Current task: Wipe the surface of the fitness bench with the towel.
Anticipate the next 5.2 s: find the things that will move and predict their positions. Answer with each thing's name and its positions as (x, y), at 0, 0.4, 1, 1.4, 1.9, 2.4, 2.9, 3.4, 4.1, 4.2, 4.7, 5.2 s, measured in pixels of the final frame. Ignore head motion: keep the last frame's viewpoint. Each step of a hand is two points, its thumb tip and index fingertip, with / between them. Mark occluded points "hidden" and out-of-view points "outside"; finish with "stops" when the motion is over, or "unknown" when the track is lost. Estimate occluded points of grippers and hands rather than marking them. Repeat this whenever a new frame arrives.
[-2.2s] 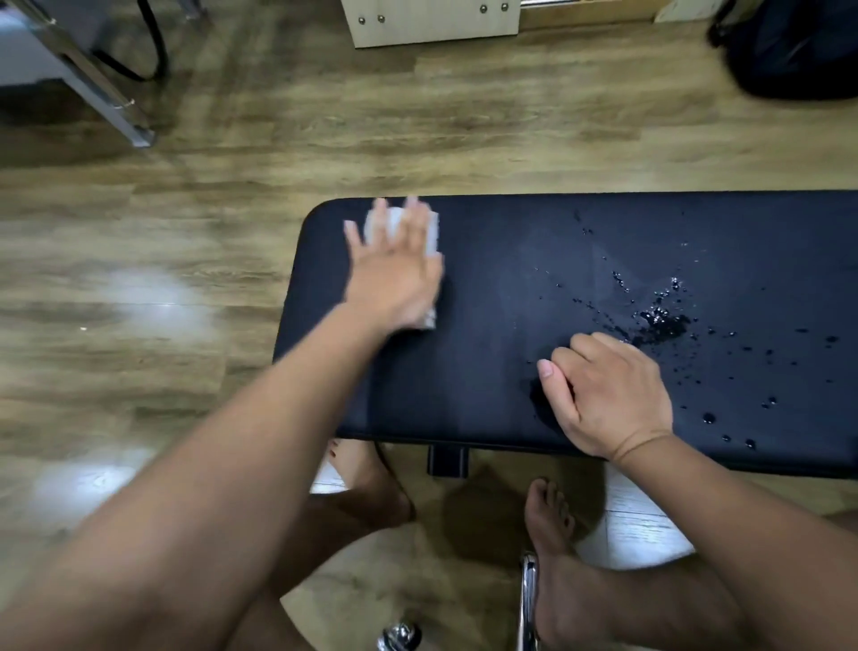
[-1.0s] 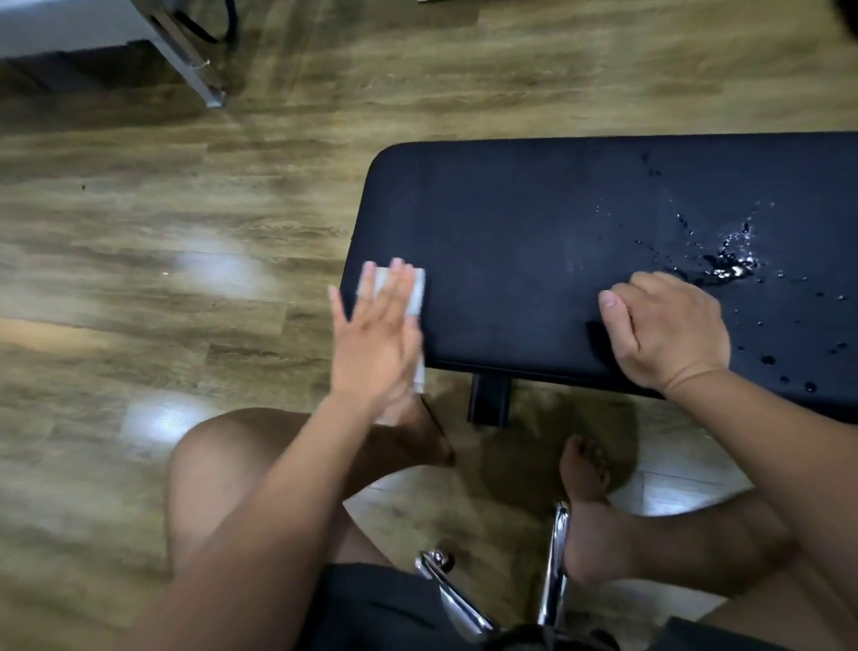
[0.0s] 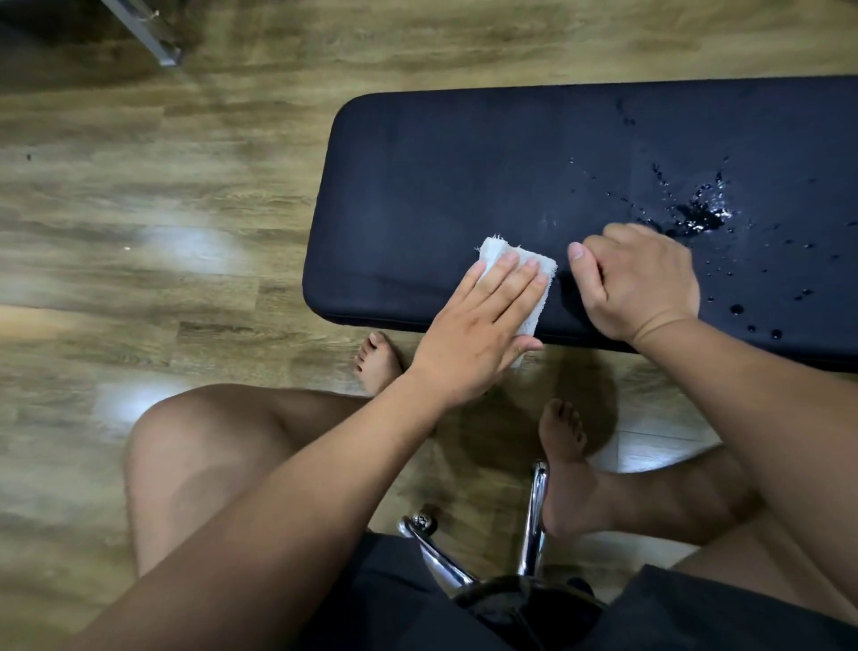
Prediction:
small white towel: (516, 283) (403, 287) (404, 262) (516, 221) (502, 119) (507, 198) (355, 193) (510, 296) (675, 425) (698, 424) (496, 296) (519, 88)
left hand: (533, 335)/(528, 273) (409, 326)/(404, 273) (452, 287)/(436, 242) (538, 238)/(534, 190) (541, 126)/(520, 85) (545, 190)/(526, 153) (359, 176)/(345, 143) (520, 355)/(564, 292) (663, 379)/(671, 348) (596, 324)/(590, 289) (373, 220)/(351, 185) (373, 222)/(349, 183)
right hand: (579, 243)/(599, 272) (581, 242)/(602, 273) (580, 244)/(599, 273) (582, 241)/(600, 272) (579, 245)/(599, 272) (581, 246)/(600, 271) (575, 247)/(597, 272) (607, 300)/(590, 336) (697, 412)/(696, 390) (714, 387)/(718, 373) (503, 319)/(478, 311) (536, 108)/(528, 104)

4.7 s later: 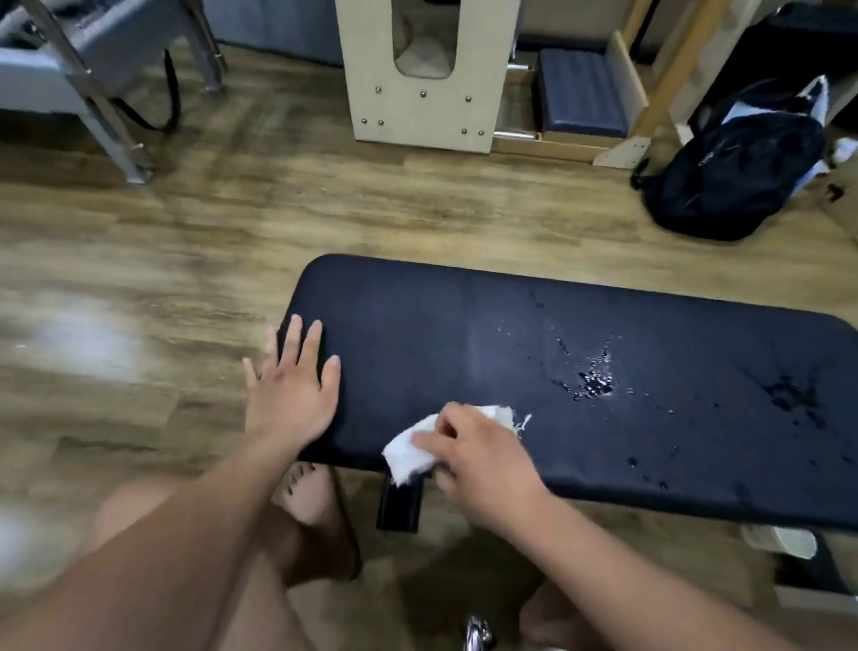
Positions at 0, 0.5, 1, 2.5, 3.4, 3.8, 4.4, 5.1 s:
small white towel: (440, 438) (459, 269) (510, 418) (521, 319) (545, 312) (368, 285) (347, 301) (361, 413)
left hand: (330, 358)/(312, 324) (330, 358)/(310, 322) (403, 356)/(392, 314) (442, 378)/(431, 334) (386, 369)/(378, 341) (378, 364)/(367, 333) (343, 354)/(333, 331) (307, 365)/(307, 348)
right hand: (445, 461)/(422, 451) (472, 285)/(465, 280) (526, 419)/(508, 387) (528, 320)/(528, 307) (553, 316)/(549, 308) (388, 296)/(376, 283) (365, 313)/(363, 309) (369, 440)/(363, 418)

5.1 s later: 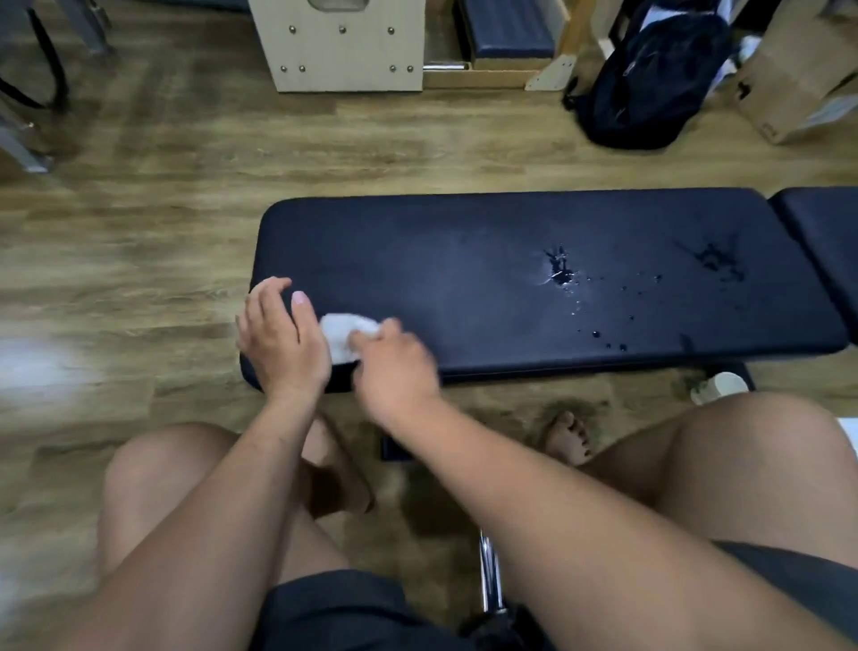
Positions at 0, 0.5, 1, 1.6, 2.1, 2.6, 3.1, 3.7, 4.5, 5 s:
small white towel: (353, 338) (551, 236) (420, 234) (302, 185) (472, 225) (449, 327) (661, 311) (716, 327) (618, 330) (541, 260)
left hand: (292, 297)/(286, 286) (359, 325)/(338, 299) (298, 288)/(282, 274) (261, 280)/(252, 265) (401, 297)/(386, 265) (425, 292)/(411, 258) (449, 310)/(430, 274) (467, 303)/(445, 281) (463, 293)/(439, 263) (461, 294)/(436, 265)
right hand: (365, 359)/(355, 344) (559, 228)/(543, 217) (436, 224)/(432, 216) (300, 201)/(311, 202) (487, 229)/(472, 216) (473, 353)/(458, 328) (671, 319)/(667, 316) (718, 328)/(718, 312) (604, 345)/(600, 337) (563, 257)/(539, 242)

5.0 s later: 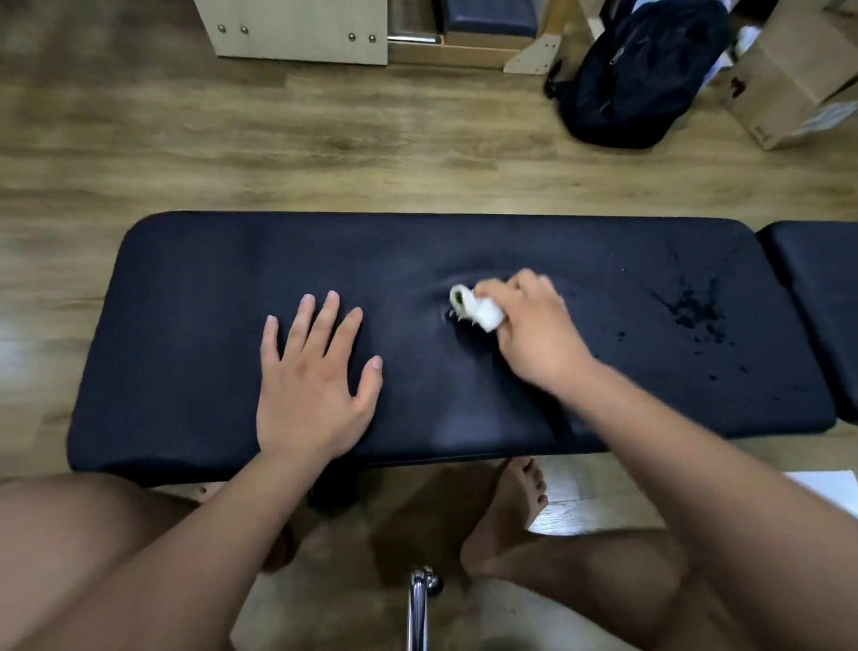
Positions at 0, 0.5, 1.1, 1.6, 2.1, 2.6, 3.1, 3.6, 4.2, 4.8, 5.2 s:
small white towel: (480, 307) (477, 261) (466, 301) (438, 232) (414, 345) (390, 179) (284, 378) (221, 216) (238, 244) (243, 362) (176, 213)
left hand: (371, 356)/(347, 311) (371, 356)/(349, 312) (372, 360)/(348, 313) (371, 359)/(349, 313) (214, 345)/(203, 311) (184, 352)/(154, 313) (166, 348)/(149, 314) (160, 345)/(152, 315) (152, 344)/(152, 315) (151, 349)/(129, 310) (213, 296)/(182, 258)
right hand: (506, 307)/(479, 284) (502, 264)/(477, 252) (480, 306)/(465, 297) (459, 251)/(445, 247) (428, 354)/(406, 340) (395, 188)/(387, 190) (302, 383)/(278, 375) (234, 238)/(231, 229) (254, 243)/(239, 231) (265, 355)/(253, 350) (171, 232)/(185, 237)

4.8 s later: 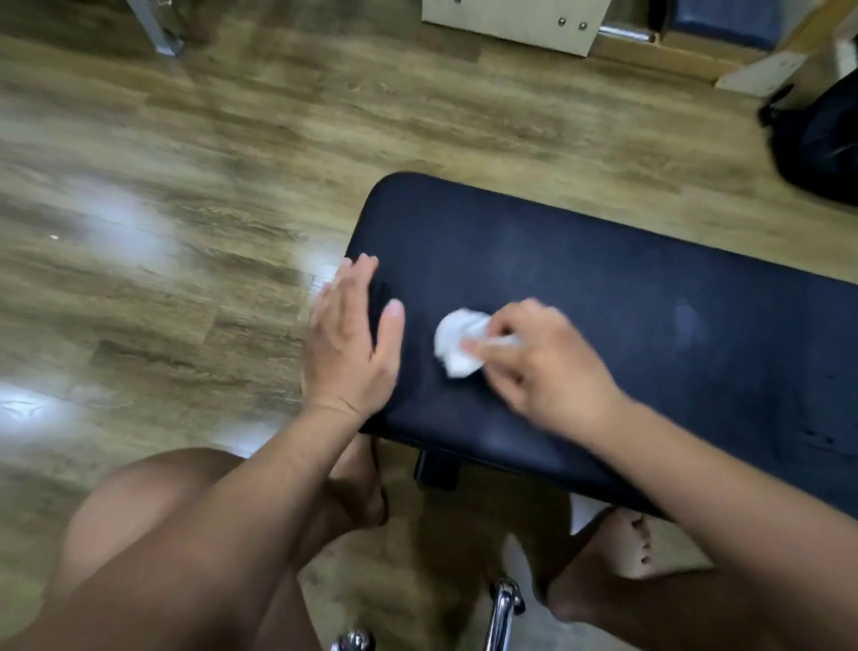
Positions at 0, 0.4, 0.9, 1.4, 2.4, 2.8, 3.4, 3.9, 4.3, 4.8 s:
small white towel: (468, 342) (434, 178) (431, 171) (452, 187) (581, 235) (683, 236) (790, 265) (842, 274) (787, 263) (818, 260)
left hand: (400, 307)/(377, 262) (453, 269)/(424, 223) (450, 278)/(421, 240) (452, 274)/(428, 234) (453, 272)/(424, 233) (457, 269)/(425, 232) (456, 272)/(423, 234) (457, 272)/(424, 233) (650, 286)/(628, 261) (669, 366)/(642, 321)
right hand: (495, 342)/(478, 333) (429, 197)/(428, 203) (398, 173)/(399, 178) (423, 177)/(429, 188) (558, 240)/(563, 232) (655, 233)/(664, 242) (767, 257)/(764, 268) (829, 269)/(828, 290) (775, 265)/(765, 276) (800, 254)/(772, 275)

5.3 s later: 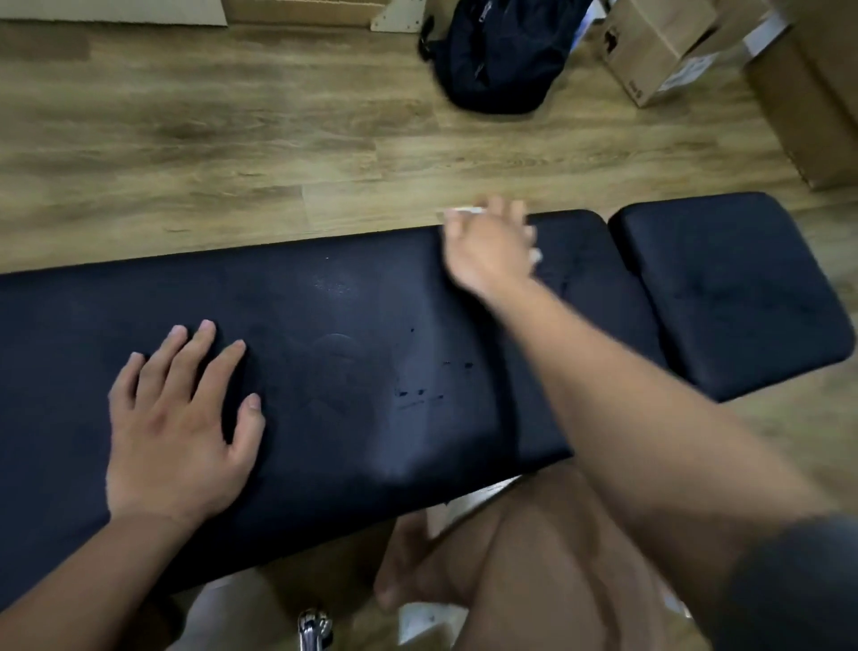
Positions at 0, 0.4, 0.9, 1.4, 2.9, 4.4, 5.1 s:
small white towel: (484, 221) (477, 236) (373, 254) (486, 217) (66, 536) outside (184, 547)
left hand: (249, 396)/(227, 349) (248, 395)/(227, 348) (248, 397)/(226, 350) (248, 396)/(229, 344) outside (58, 628)/outside (130, 551)/(29, 491)
right hand: (456, 208)/(473, 214) (488, 262)/(465, 233) (346, 308)/(333, 261) (487, 241)/(477, 220) (53, 614)/(29, 571) outside (237, 585)/(207, 545)

